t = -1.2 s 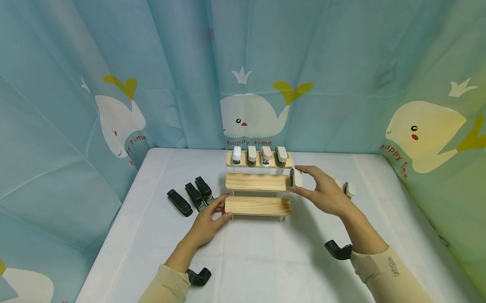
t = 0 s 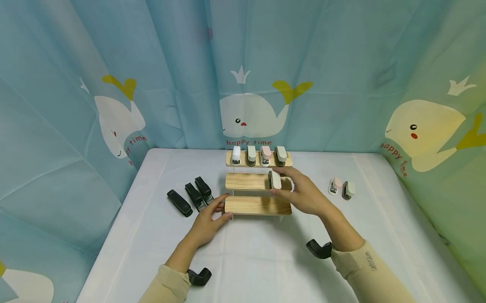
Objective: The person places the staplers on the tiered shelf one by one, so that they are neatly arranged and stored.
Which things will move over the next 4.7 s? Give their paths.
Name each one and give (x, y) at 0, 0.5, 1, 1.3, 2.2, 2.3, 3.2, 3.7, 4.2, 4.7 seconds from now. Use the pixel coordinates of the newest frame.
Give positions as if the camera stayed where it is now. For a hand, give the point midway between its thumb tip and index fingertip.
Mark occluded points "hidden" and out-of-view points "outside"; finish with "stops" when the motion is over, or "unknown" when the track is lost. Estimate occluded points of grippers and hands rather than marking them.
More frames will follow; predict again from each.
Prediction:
small pale green stapler: (275, 180) (265, 181) (255, 180) (249, 181) (238, 179) stops
right hand: (282, 179) (271, 180) (261, 180) (255, 180) (245, 178) (244, 178) (241, 178) (242, 177) (246, 179) (256, 182)

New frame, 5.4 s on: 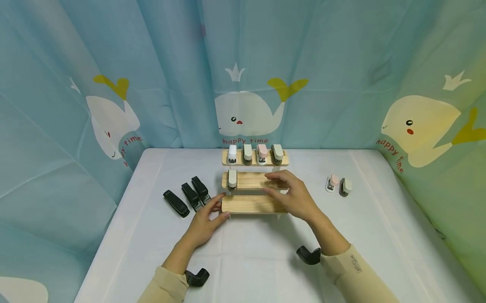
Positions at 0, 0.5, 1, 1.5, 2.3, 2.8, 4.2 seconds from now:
right hand: (275, 184) (290, 184) (303, 183) (315, 181) (342, 178) stops

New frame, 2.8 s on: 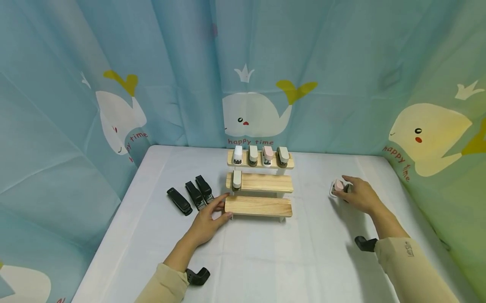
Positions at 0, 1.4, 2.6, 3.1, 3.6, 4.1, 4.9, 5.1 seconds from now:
small pink stapler: (337, 187) (337, 186) (334, 188) (333, 187) (327, 186) (318, 184) (301, 185) (296, 184)
right hand: (347, 184) (345, 186) (341, 186) (340, 186) (333, 184) (324, 184) (308, 184) (302, 184)

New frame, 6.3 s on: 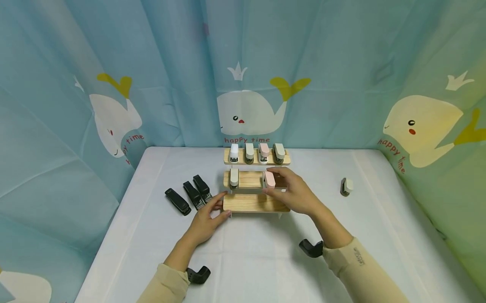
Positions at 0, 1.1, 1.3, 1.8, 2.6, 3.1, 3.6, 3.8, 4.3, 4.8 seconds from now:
small pink stapler: (269, 180) (257, 177) stops
right hand: (275, 181) (264, 175) (263, 175) (263, 176) (264, 178) (273, 182) (289, 182) (296, 182) (314, 182) (328, 182)

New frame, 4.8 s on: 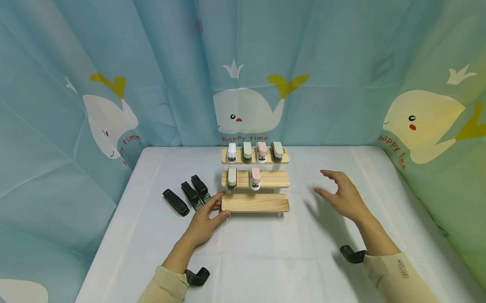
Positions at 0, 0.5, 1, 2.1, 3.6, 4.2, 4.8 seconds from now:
small pale green stapler: (347, 184) (347, 184) (347, 184) (347, 182) (347, 185) (346, 186) (336, 186)
right hand: (328, 180) (344, 178) (355, 178) (355, 181) (355, 183) (355, 184) (346, 184)

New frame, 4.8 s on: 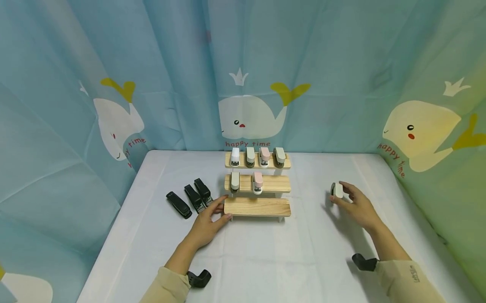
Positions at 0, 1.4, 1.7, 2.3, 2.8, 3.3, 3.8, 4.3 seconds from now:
small pale green stapler: (336, 190) (315, 188) (312, 187) (305, 182) (295, 182) (286, 182) (277, 182) (274, 181)
right hand: (346, 189) (324, 188) (320, 186) (314, 182) (304, 182) (294, 183) (285, 182) (282, 182)

